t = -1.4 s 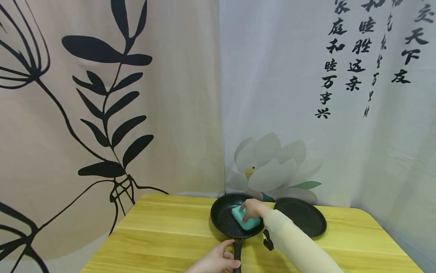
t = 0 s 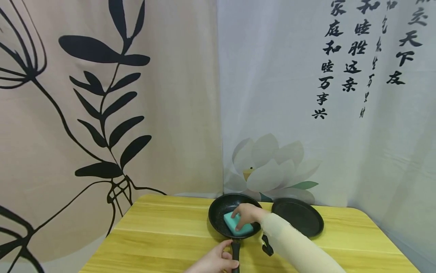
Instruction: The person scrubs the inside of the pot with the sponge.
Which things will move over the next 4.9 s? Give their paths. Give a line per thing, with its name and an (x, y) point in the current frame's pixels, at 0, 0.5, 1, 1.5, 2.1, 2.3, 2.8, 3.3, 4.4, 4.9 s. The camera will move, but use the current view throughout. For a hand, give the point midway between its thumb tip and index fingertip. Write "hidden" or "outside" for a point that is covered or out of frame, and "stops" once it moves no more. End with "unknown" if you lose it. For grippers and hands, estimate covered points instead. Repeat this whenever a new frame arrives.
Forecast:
turquoise sponge: (237, 223) (233, 223) (228, 222) (226, 220) (228, 215) (229, 213) (232, 212) (237, 213) (240, 220) (240, 218)

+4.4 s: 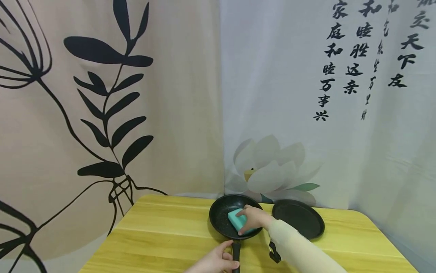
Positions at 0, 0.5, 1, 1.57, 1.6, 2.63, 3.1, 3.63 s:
turquoise sponge: (240, 221) (241, 219) (246, 209) (261, 198) (262, 198) (301, 194) (323, 204) hidden
right hand: (233, 225) (233, 219) (240, 206) (255, 193) (256, 193) (298, 190) (320, 199) unknown

